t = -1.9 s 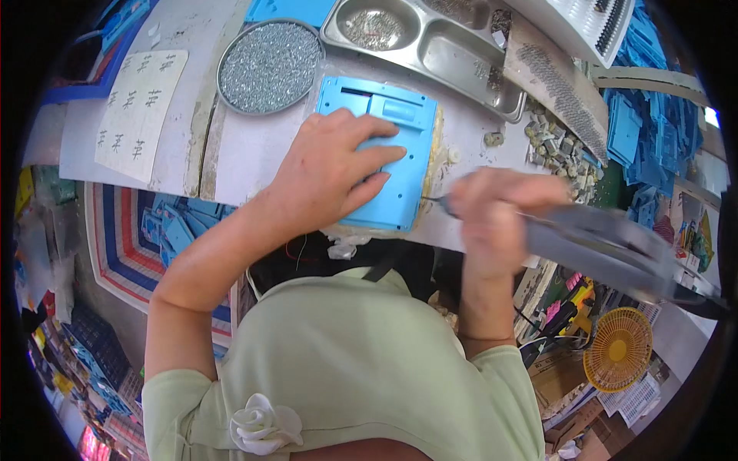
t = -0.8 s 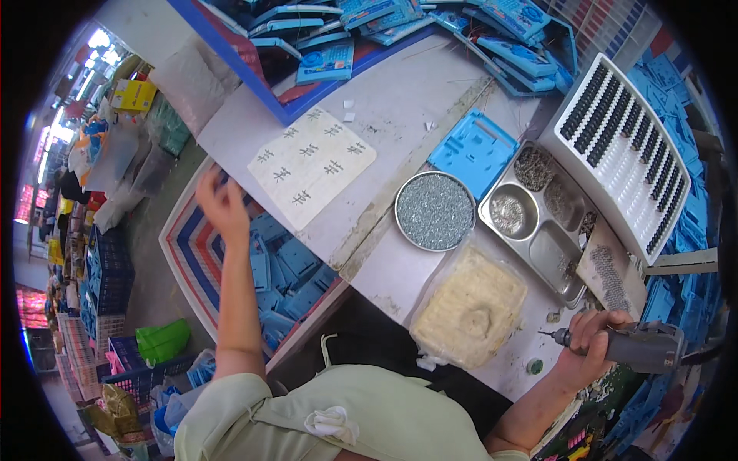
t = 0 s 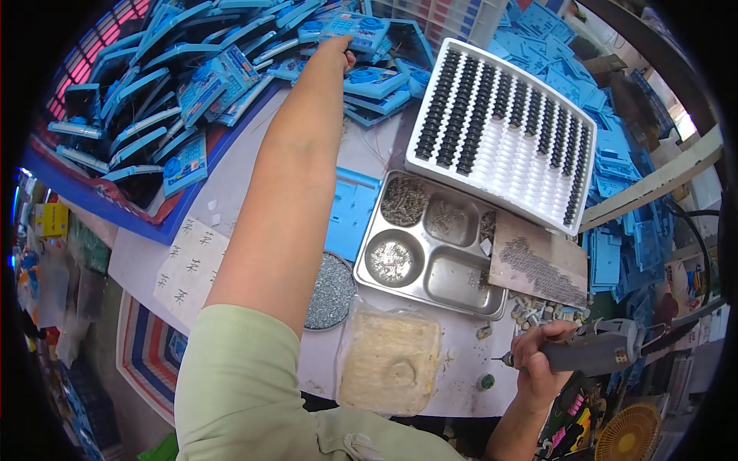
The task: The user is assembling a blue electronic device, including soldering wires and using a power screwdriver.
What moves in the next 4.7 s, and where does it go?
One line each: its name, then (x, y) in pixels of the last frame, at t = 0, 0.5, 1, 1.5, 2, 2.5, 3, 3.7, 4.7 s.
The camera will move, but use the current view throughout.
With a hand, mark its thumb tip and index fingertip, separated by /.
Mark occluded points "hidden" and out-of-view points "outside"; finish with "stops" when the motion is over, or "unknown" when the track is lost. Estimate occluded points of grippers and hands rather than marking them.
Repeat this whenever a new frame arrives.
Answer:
gray power screwdriver: (582, 352) (580, 218) stops
open blue device with circuit board: (352, 31) (416, 213) (409, 365) (386, 362) (383, 363) (387, 364) (386, 364) (387, 362) (387, 355)
left hand: (351, 32)/(345, 40) (348, 202)/(338, 171) (336, 321)/(345, 295) (372, 400)/(380, 387) (386, 361)/(391, 352) (389, 356)/(392, 352) (376, 363)/(387, 352) (375, 386)/(395, 355) (330, 428)/(329, 420)
right hand: (531, 355)/(550, 325) (519, 328)/(480, 303) (444, 359)/(451, 320) (425, 352)/(434, 330) (426, 339)/(431, 325) (422, 344)/(430, 327) (421, 339)/(434, 326) (447, 373)/(449, 371) (348, 405)/(353, 395)

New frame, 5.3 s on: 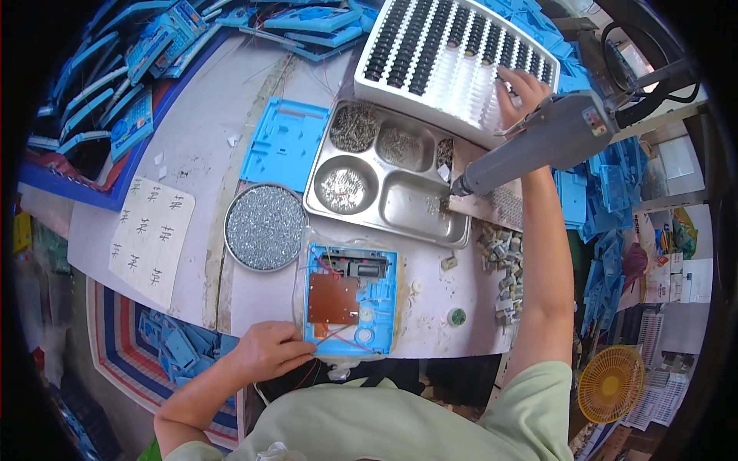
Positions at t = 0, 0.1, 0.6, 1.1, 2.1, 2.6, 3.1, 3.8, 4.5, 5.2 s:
small round black speaker: hidden hidden hidden hidden (363, 333) (362, 334) (377, 341) stops
left hand: (307, 358)/(311, 350) (305, 360)/(309, 351) (306, 357)/(311, 349) (303, 351)/(306, 342) (304, 354)/(309, 344) (306, 354)/(311, 343) (308, 365)/(314, 354) (431, 216)/(429, 212) (326, 234)/(335, 230) (316, 289)/(324, 286)
right hand: (501, 85)/(502, 73) (486, 65)/(486, 52) (501, 79)/(501, 74) (507, 76)/(507, 72) (372, 331)/(370, 325) (372, 340)/(368, 330) (451, 291)/(454, 278) (474, 278)/(474, 269) (452, 372)/(458, 360) (548, 441)/(567, 436)

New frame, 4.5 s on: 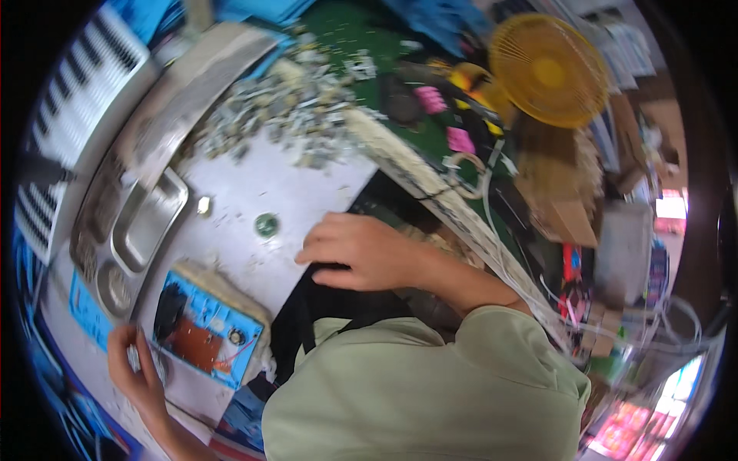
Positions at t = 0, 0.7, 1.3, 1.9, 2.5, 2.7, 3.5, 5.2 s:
handful of white plastic parts: hidden (577, 150) (574, 152) (647, 158) (242, 142) (211, 166) (219, 173) (219, 173)
white plastic lever piece: hidden hidden hidden hidden hidden hidden (214, 153) (263, 279)
left hand: (135, 337)/(132, 331) (175, 363)/(171, 359) (167, 364)/(163, 359) (158, 367)/(155, 364) (178, 397)/(172, 394) (183, 408)/(176, 404) (206, 362)/(196, 352) (227, 309)/(217, 307)
right hand: (320, 276)/(307, 261) (556, 172)/(570, 150) (558, 180)/(562, 153) (632, 150)/(639, 140) (250, 162)/(219, 135) (234, 176)/(192, 163) (220, 158)/(218, 138) (282, 284)/(258, 264)

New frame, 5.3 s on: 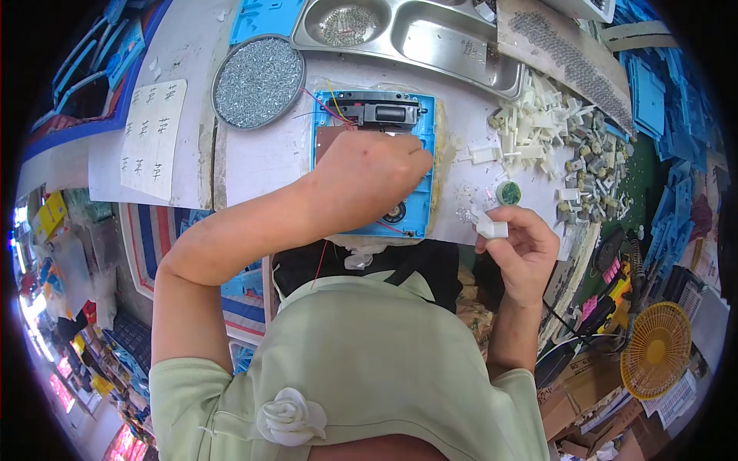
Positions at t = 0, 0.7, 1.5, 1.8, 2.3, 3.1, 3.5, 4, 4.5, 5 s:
white plastic lever piece: (491, 227) (401, 182) (411, 183) stops
small metal motor: hidden hidden (576, 232) (547, 202) (503, 222) (536, 204) (513, 193) (472, 217) (443, 210) (437, 235)
left hand: (410, 182)/(410, 170) (375, 166)/(374, 166) (349, 184)/(349, 184) (455, 201)/(469, 179) (523, 203)/(500, 195) (534, 61)/(535, 52) (381, 188)/(384, 183) (424, 234)/(430, 220) (421, 231)/(423, 207) (409, 232)/(411, 218)
right hand: (485, 245)/(493, 211) (437, 202)/(422, 178) (564, 218)/(574, 216) (543, 212)/(558, 206) (498, 238)/(512, 220) (529, 218)/(540, 193) (519, 204)/(517, 179) (461, 237)/(473, 187) (438, 233)/(444, 185) (430, 248)/(440, 220)

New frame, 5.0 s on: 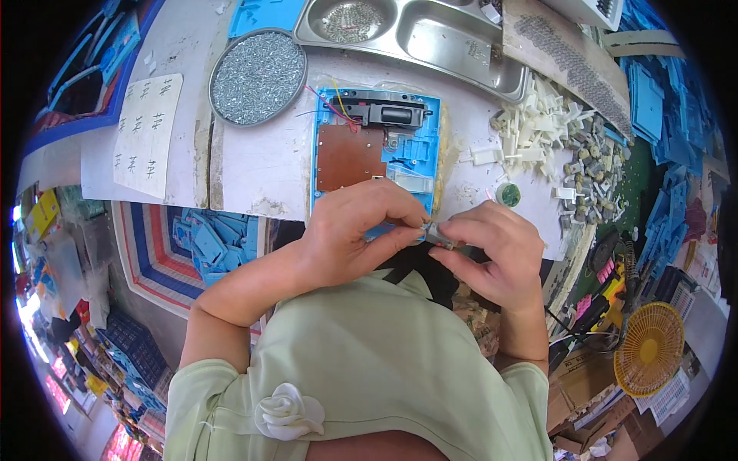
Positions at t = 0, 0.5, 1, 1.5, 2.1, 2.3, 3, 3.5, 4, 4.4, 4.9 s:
small metal motor: (441, 236) (424, 227) (466, 163) (420, 149) hidden hidden hidden (423, 152) stops
black soldering iron: hidden hidden hidden hidden hidden hidden hidden hidden (629, 303) (597, 335) (500, 225)
left hand: (411, 233)/(414, 219) (395, 234)/(396, 218) (398, 214)/(407, 186) (349, 129)/(331, 106) (354, 135)/(351, 127) (353, 147)/(351, 138) (380, 178)/(392, 149) (411, 154)/(412, 146) (405, 160)/(409, 149) (403, 156)/(404, 144) (399, 151)/(407, 138)
right hand: (432, 249)/(444, 222) (429, 238)/(440, 223) (459, 180)/(473, 156) (427, 164)/(433, 141) (373, 135)/(374, 115) (366, 144)/(363, 129) (419, 152)/(427, 144) (478, 187)/(484, 185) (636, 294)/(639, 283) (601, 334)/(599, 328) (464, 223)/(490, 206)

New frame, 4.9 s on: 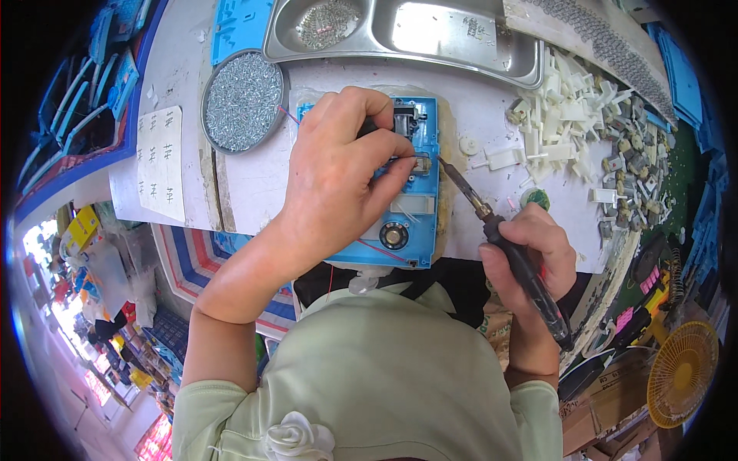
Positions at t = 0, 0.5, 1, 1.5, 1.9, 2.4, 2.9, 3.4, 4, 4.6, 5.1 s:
right hand: (476, 244)/(504, 225) (462, 241)/(489, 221) (466, 243)/(494, 226) (469, 240)/(501, 222) (469, 238)/(498, 220) (465, 241)/(493, 222) (461, 243)/(486, 223) (463, 245)/(491, 225) (461, 243)/(489, 224) (459, 243)/(483, 227) (470, 242)/(497, 225)

